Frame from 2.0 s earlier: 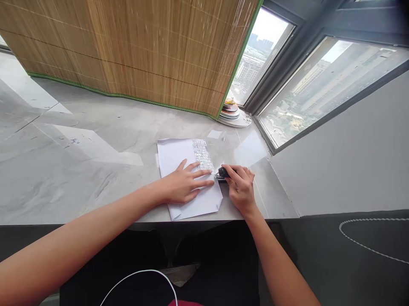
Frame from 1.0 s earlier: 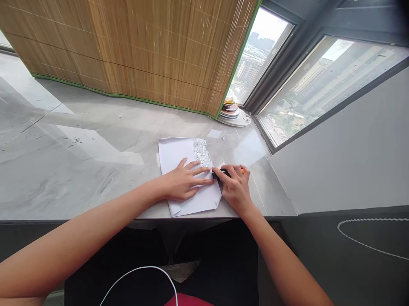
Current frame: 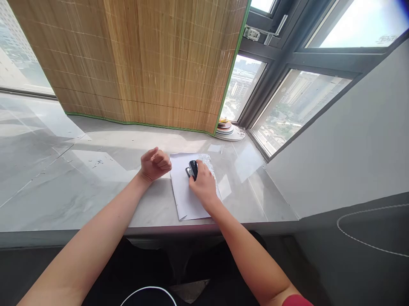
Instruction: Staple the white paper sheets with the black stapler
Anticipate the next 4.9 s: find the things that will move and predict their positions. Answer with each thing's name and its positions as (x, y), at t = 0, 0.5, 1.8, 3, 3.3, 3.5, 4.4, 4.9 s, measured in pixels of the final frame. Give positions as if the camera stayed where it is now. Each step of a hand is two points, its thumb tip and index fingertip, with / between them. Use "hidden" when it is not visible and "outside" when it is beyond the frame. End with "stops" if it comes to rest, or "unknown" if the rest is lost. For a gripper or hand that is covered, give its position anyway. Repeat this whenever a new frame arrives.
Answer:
white paper sheets with handwriting: (191, 187) (226, 190) (157, 184) (191, 182) stops
left hand: (156, 142)/(152, 160) (174, 176)/(164, 173) (91, 138)/(114, 155) (177, 162)/(180, 159) (177, 164)/(178, 163) stops
right hand: (195, 177)/(195, 163) (231, 163)/(229, 162) (154, 148)/(159, 139) (208, 155)/(206, 153) (204, 171)/(202, 164) (205, 167)/(202, 167) (209, 166)/(202, 168) (207, 164)/(200, 164)

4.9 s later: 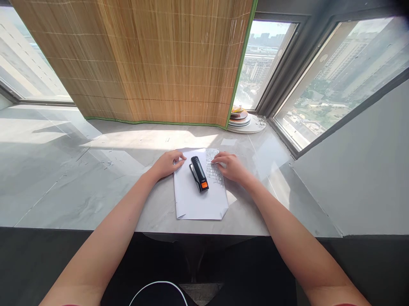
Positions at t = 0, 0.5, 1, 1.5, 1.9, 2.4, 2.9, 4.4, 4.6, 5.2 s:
right hand: (216, 163)/(209, 163) (205, 167)/(202, 155) (209, 166)/(209, 154) (208, 177)/(207, 158) (211, 178)/(208, 163) (211, 178)/(208, 159) (211, 177)/(208, 158) (212, 164)/(208, 166) stops

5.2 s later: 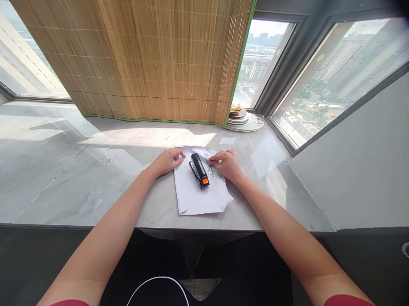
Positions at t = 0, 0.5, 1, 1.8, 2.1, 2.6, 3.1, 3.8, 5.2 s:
black stapler: (199, 171) (199, 171) (199, 171) (199, 171) (199, 171) (198, 170) (202, 161) (206, 160) (207, 158)
left hand: (183, 159)/(184, 159) (180, 154)/(183, 150) (180, 156)/(183, 153) (179, 160)/(186, 159) (179, 160)/(186, 159) (186, 164)/(186, 160) (185, 163)/(188, 159) (184, 163)/(188, 159) (174, 139)/(184, 142)
right hand: (211, 162)/(208, 164) (210, 162)/(209, 163) (210, 164)/(209, 161) (222, 161)/(213, 161) (220, 154)/(214, 152) (198, 180)/(194, 158) (206, 165)/(202, 155) (214, 153)/(209, 152) (209, 161)/(208, 156)

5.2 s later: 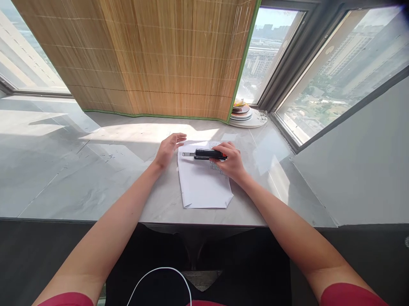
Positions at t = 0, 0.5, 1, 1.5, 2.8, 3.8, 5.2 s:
black stapler: (210, 155) (207, 156) (215, 146) (213, 151) (206, 156) stops
small strip of metal staples: hidden hidden (181, 149) (181, 138) (195, 170) (239, 143) (238, 142)
left hand: (177, 135)/(187, 138) (184, 143)/(193, 151) (183, 149)/(190, 146) (181, 139)/(182, 133) (196, 171)/(195, 164) (169, 145)/(170, 139) (176, 139)/(183, 137)
right hand: (212, 157)/(211, 153) (212, 160)/(206, 159) (221, 149)/(217, 143) (212, 155)/(214, 148) (200, 173)/(197, 175) (239, 146)/(237, 142) (225, 149)/(221, 150)

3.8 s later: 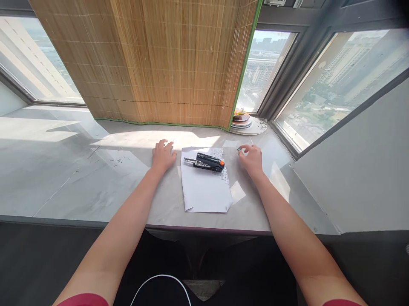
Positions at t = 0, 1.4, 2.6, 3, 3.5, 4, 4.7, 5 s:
black stapler: (208, 162) (208, 162) (209, 163) (209, 163) (209, 162) (211, 161) (210, 165) (225, 153)
left hand: (173, 151)/(174, 145) (180, 145)/(187, 143) (192, 156)/(194, 155) (195, 161)/(196, 161) (194, 162)/(197, 160) (188, 162)/(190, 162) (201, 166)/(199, 155) (197, 161)/(199, 155)
right hand: (240, 152)/(238, 148) (226, 156)/(222, 156) (220, 152)/(217, 153) (219, 153)/(217, 154) (216, 157)/(213, 156) (212, 164)/(211, 160) (209, 167)/(209, 161) (224, 156)/(224, 151)

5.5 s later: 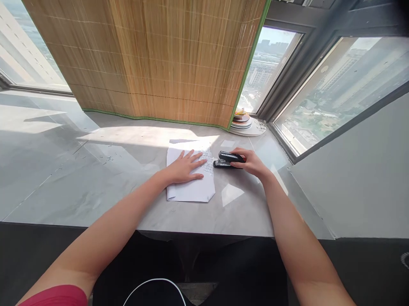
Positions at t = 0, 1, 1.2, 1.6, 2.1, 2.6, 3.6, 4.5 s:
black stapler: (229, 160) (221, 165) (220, 166) (217, 167) (221, 166) (225, 154) (243, 195) (243, 195)
white paper sheets with handwriting: (190, 172) (189, 169) (189, 169) (189, 169) (189, 169) (189, 169) (242, 191) (173, 182)
left hand: (201, 174)/(206, 161) (203, 182)/(214, 176) (202, 182)/(214, 175) (202, 182)/(213, 176) (202, 182)/(212, 175) (170, 134)/(168, 153) (164, 133)/(156, 149) (84, 129)/(111, 147)
right hand: (230, 163)/(227, 157) (221, 166)/(210, 157) (220, 167)/(208, 159) (221, 167)/(205, 162) (222, 166)/(209, 159) (223, 160)/(222, 147) (246, 166)/(241, 163) (163, 151)/(173, 141)

